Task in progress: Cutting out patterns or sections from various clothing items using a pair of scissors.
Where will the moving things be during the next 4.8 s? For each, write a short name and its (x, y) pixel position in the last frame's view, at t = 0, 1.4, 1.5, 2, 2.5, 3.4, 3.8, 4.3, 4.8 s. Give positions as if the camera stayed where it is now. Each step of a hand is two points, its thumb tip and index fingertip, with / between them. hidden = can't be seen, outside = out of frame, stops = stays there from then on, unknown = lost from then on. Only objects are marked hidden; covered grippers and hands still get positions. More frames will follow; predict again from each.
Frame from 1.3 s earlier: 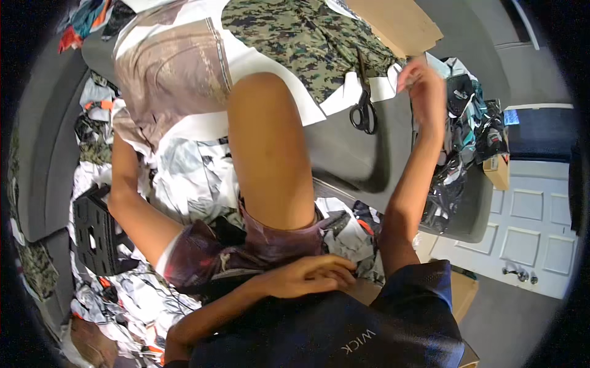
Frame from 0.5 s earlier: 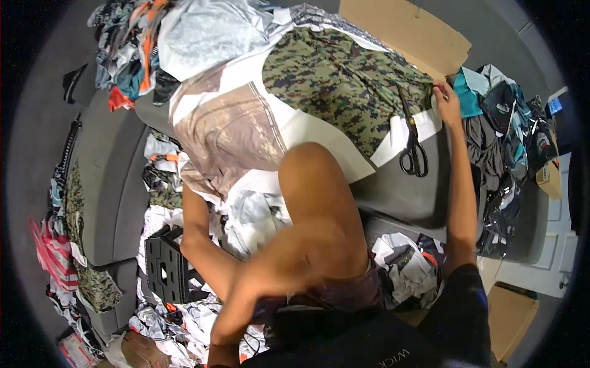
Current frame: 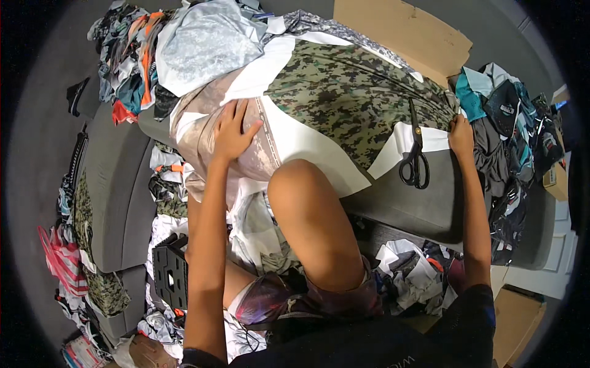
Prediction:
large black-handled scissors: (416, 145) (425, 155) (425, 155) (423, 108) (409, 63) (420, 130) (399, 156) (406, 146) (405, 153)
white fabric sheet with green camouflage and tan printed panels: (304, 115) (297, 129) (297, 129) (297, 129) (299, 115) (318, 103) (310, 118) (333, 156) (333, 156)
left hand: (260, 124)/(246, 101) (376, 275)/(382, 241) (381, 295)/(395, 259) (298, 232)/(316, 210) (253, 92)/(236, 79) (262, 153)/(261, 136) (235, 187)/(238, 182) (268, 222)/(261, 201) (247, 236)/(228, 220)
right hand: (453, 124)/(456, 122) (422, 188)/(431, 181) (422, 191)/(429, 186) (423, 134)/(423, 135) (415, 88)/(424, 80) (414, 150)/(419, 134) (406, 185)/(408, 173) (407, 178)/(414, 171) (407, 180)/(414, 175)

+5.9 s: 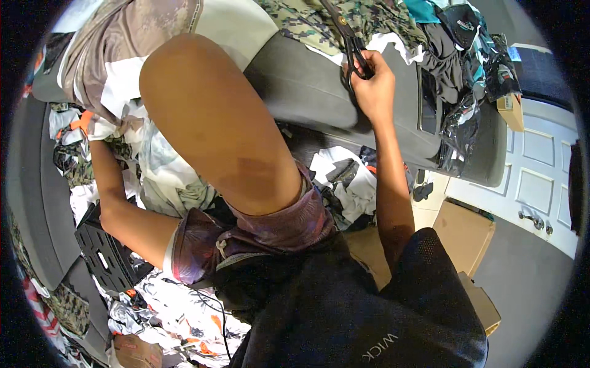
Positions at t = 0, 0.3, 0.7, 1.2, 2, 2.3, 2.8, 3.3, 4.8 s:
large black-handled scissors: (348, 37) (345, 37) (345, 34) (380, 58) (386, 82) (348, 103) (326, 129) (324, 125) (340, 151)
white fabric sheet with green camouflage and tan printed panels: (254, 18) (254, 18) (254, 18) (244, 3) (259, 40) (239, 42) (252, 40) (258, 27) (224, 21)
left hand: (113, 153)/(115, 128) (100, 157)/(118, 114) (87, 148)/(119, 116) (232, 54)/(225, 47) (174, 36)/(165, 2) (136, 37)/(135, 5) outside outside (213, 71)/(202, 26)
right hand: (352, 70)/(359, 62) (353, 75)/(358, 64) (353, 74)/(356, 62) (363, 99)/(371, 89) (386, 125)/(389, 122) (351, 149)/(345, 152) (328, 181)/(328, 174) (334, 178)/(335, 174) (397, 187)/(341, 188)

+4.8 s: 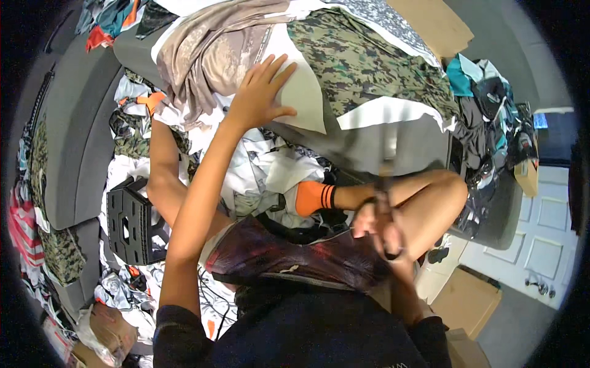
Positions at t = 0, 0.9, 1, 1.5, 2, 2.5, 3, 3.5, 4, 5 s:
large black-handled scissors: (385, 184) (338, 138) (337, 134) (336, 131) (337, 131) (338, 130) (339, 131) (340, 130) (341, 130) (334, 113)
left hand: (296, 104)/(297, 66) (312, 105)/(302, 53) unknown
right hand: (421, 215)/(381, 212) (336, 172)/(344, 181) (335, 168)/(343, 178) (333, 165)/(342, 176) unknown

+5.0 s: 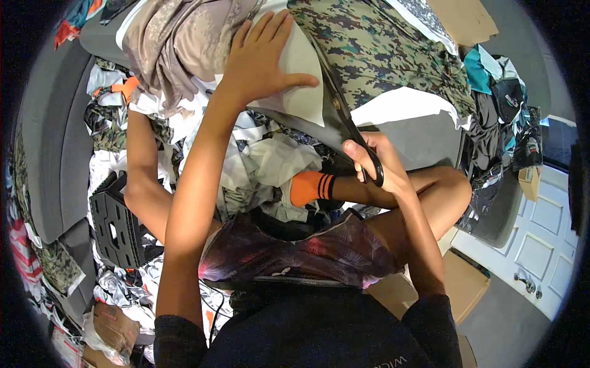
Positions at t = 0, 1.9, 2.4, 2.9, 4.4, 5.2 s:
large black-handled scissors: (342, 107) hidden (346, 106) (344, 102) (338, 94) (334, 94)

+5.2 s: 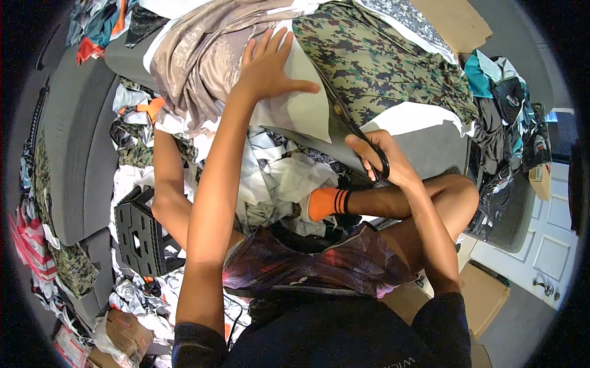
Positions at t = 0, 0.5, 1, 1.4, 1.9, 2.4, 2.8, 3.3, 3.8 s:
large black-handled scissors: (342, 114) (343, 114) (345, 116) (336, 102) (338, 99) (337, 100) (334, 102) (333, 102) hidden
right hand: (351, 137)/(367, 170) (351, 138)/(368, 171) (355, 145)/(369, 168) (345, 127)/(362, 152) (348, 122)/(364, 148) (345, 125)/(362, 150) (342, 126)/(360, 157) (337, 129)/(359, 158) unknown

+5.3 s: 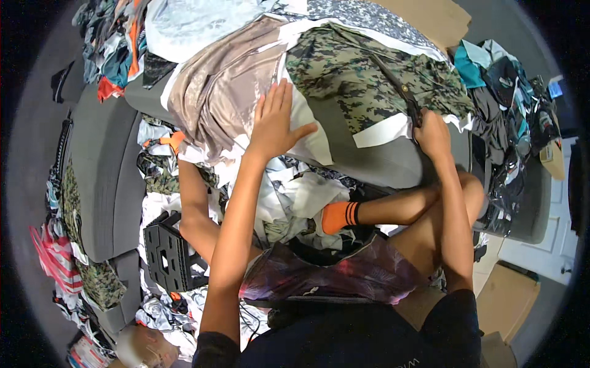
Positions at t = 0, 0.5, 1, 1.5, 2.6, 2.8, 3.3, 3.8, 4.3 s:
large black-handled scissors: (406, 95) (450, 125) (461, 102) (378, 143) (356, 155) (357, 155) (357, 155) (357, 156) (354, 159)
white fabric sheet with green camouflage and tan printed panels: (300, 87) (308, 87) (304, 91) (294, 98) (297, 104) stops
left hand: (316, 129)/(290, 84) (304, 139)/(309, 114) (256, 85)/(236, 66) (241, 119)/(213, 106) (314, 132)/(300, 93) stops
right hand: (422, 125)/(427, 122) (450, 141)/(454, 148) (451, 115)/(447, 124) (387, 178)/(385, 185) (366, 189)/(381, 190) (368, 187)/(386, 188) (368, 186)/(384, 190) (366, 187)/(385, 193) (365, 189)/(379, 196)

